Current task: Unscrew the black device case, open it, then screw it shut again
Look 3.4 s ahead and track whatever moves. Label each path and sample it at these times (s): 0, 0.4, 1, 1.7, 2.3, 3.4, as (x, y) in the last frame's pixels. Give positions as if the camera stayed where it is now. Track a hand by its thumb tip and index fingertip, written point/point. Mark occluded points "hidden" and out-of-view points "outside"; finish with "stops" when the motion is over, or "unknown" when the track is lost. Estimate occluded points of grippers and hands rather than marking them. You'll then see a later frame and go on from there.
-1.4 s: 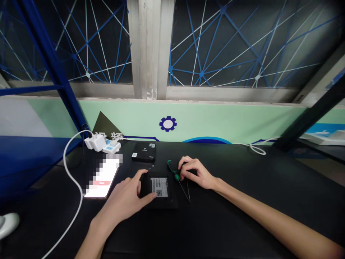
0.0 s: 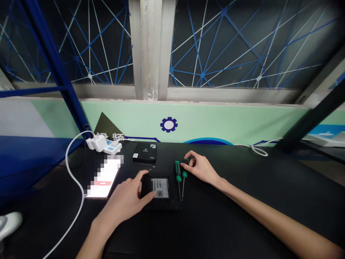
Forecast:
green and black screwdriver: (184, 175) (192, 165) (176, 160) (175, 164) (172, 166) (176, 167)
left hand: (154, 191)/(148, 173) (159, 203)/(149, 171) (159, 195)/(148, 169) (158, 198)/(148, 170) (158, 197)/(148, 170) (151, 187)/(151, 172)
right hand: (183, 164)/(186, 161) (190, 153)/(190, 152) (183, 157)/(189, 157) (182, 160)/(188, 159) (179, 164)/(185, 162) (183, 159)/(186, 160)

